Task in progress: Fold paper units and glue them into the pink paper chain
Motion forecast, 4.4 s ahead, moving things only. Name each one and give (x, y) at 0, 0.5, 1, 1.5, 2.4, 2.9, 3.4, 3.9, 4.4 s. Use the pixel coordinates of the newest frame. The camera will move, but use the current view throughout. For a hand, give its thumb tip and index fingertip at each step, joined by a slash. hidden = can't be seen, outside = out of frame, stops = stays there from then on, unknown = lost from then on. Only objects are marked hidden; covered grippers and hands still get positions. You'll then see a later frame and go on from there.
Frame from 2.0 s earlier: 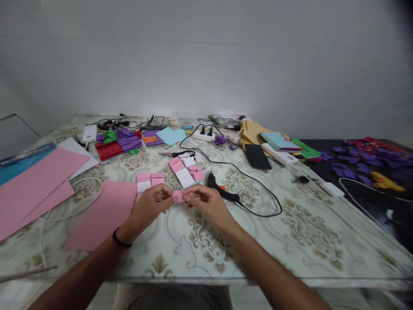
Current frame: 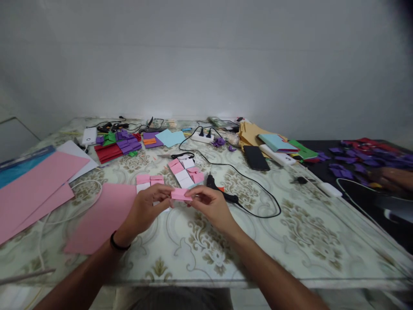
black hot glue gun: (217, 189) (217, 189) (217, 189) (214, 190) (219, 188) (204, 198) (204, 199) (204, 198) (208, 196)
left hand: (173, 200)/(174, 191) (171, 199)/(175, 197) (177, 206)/(178, 200) (170, 201)/(171, 202) (170, 199)/(172, 205) (169, 199)/(173, 205) (168, 198)/(172, 206) (167, 197)/(171, 204) (165, 196)/(171, 201)
right hand: (186, 200)/(185, 196) (186, 200)/(185, 197) (183, 202)/(181, 199) (221, 193)/(219, 179) (203, 191)/(206, 196) (191, 203)/(202, 208) (190, 204)/(203, 209) (191, 203)/(200, 207) (193, 201)/(199, 204)

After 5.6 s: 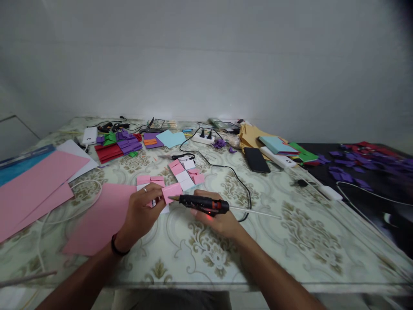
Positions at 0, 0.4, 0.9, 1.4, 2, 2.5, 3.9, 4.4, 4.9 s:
black hot glue gun: (203, 204) (202, 205) (205, 205) (210, 200) (212, 198) (215, 196) (206, 202) (205, 203) (205, 206)
right hand: (189, 208)/(204, 214) (189, 211)/(203, 216) (191, 208)/(201, 214) (196, 204)/(202, 210) (195, 202)/(206, 208) (197, 201)/(202, 204) (191, 206)/(205, 212) (192, 206)/(204, 213) (191, 209)/(203, 215)

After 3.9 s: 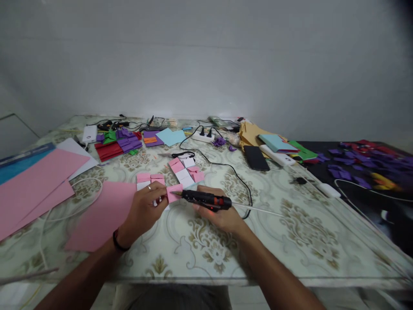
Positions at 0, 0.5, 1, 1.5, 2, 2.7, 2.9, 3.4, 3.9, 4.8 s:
small folded pink paper unit: (174, 193) (175, 195) (174, 193) (172, 189) (168, 187) (128, 162) (138, 170) (145, 180) (148, 185) (150, 186)
black hot glue gun: (206, 200) (205, 201) (204, 203) (204, 204) (204, 201) (234, 188) (244, 196) (238, 197) stops
left hand: (165, 194)/(171, 200) (165, 195)/(168, 204) (165, 194)/(168, 200) (163, 191)/(166, 199) (161, 191)/(164, 195) (131, 167)/(127, 165) (135, 171)/(134, 171) (141, 184)/(145, 185) (144, 193)/(149, 192) (146, 191)/(151, 191)
right hand: (191, 204)/(204, 209) (192, 204)/(203, 210) (191, 206)/(203, 212) (190, 208)/(202, 213) (191, 205)/(203, 211) (223, 196)/(231, 197) (245, 197)/(242, 196) (193, 195)/(186, 191) (164, 221)/(157, 209) (164, 218)/(158, 211)

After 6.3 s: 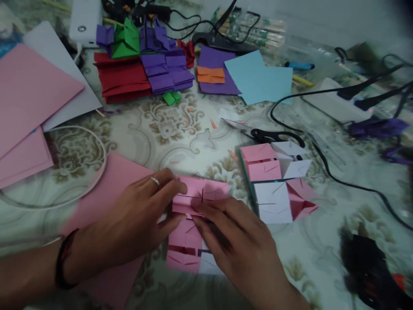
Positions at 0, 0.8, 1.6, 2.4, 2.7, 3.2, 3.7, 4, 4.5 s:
small folded pink paper unit: (187, 197) (188, 197) (188, 197) (185, 201) (184, 198) (182, 195) (181, 196) (184, 214) (188, 227)
pink and white folded paper chain: (192, 226) (192, 226) (192, 226) (192, 226) (192, 226) (192, 226) (192, 226) (202, 251) (206, 267)
left hand: (178, 207)/(185, 198) (180, 204)/(177, 209) (179, 203)/(182, 209) (177, 207)/(180, 214) (176, 206)/(178, 214) (170, 201)/(174, 208) (176, 187)/(185, 173) (181, 196)/(184, 201) (187, 215)/(180, 209)
right hand: (201, 216)/(194, 208) (201, 212)/(194, 214) (202, 210)/(196, 210) (193, 211)/(189, 216) (189, 211)/(189, 218) (188, 209)/(185, 209) (189, 207)/(189, 206) (186, 208)/(201, 177) (186, 221)/(191, 200)

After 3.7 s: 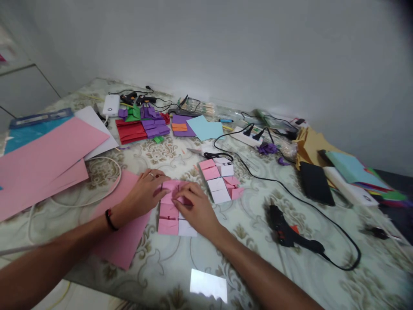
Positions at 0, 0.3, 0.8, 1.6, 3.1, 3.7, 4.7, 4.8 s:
small folded pink paper unit: (170, 193) (172, 202) (174, 207) (173, 217) (172, 211) (174, 215) (176, 202) (177, 201)
pink and white folded paper chain: (178, 212) (183, 220) (184, 226) (183, 236) (167, 234) (167, 237) (178, 223) (180, 220)
left hand: (166, 188)/(171, 180) (169, 189)/(171, 194) (172, 198)/(169, 199) (174, 205)/(169, 209) (173, 226)/(157, 223) (176, 228)/(155, 224) (164, 188)/(160, 192) (158, 180)/(156, 181)
right hand: (174, 199)/(174, 197) (173, 201)/(179, 179) (172, 203)/(174, 191) (187, 191)/(183, 190) (174, 200)/(192, 209) (172, 201)/(185, 210) (189, 208)/(190, 204) (189, 206)/(189, 201)

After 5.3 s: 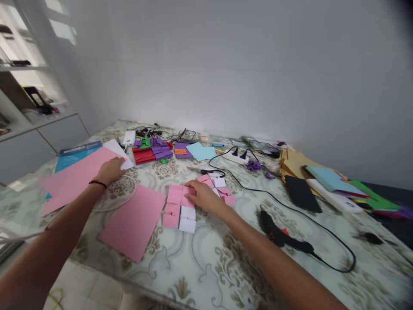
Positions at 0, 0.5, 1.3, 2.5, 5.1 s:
white paper sheet: (117, 152) (109, 155) hidden (137, 169) (134, 169)
left hand: (129, 169)/(128, 163) (117, 154)/(113, 150) unknown
right hand: (187, 196)/(184, 189) (190, 197)/(186, 191) (211, 189)/(207, 186) (216, 262)/(211, 265) unknown

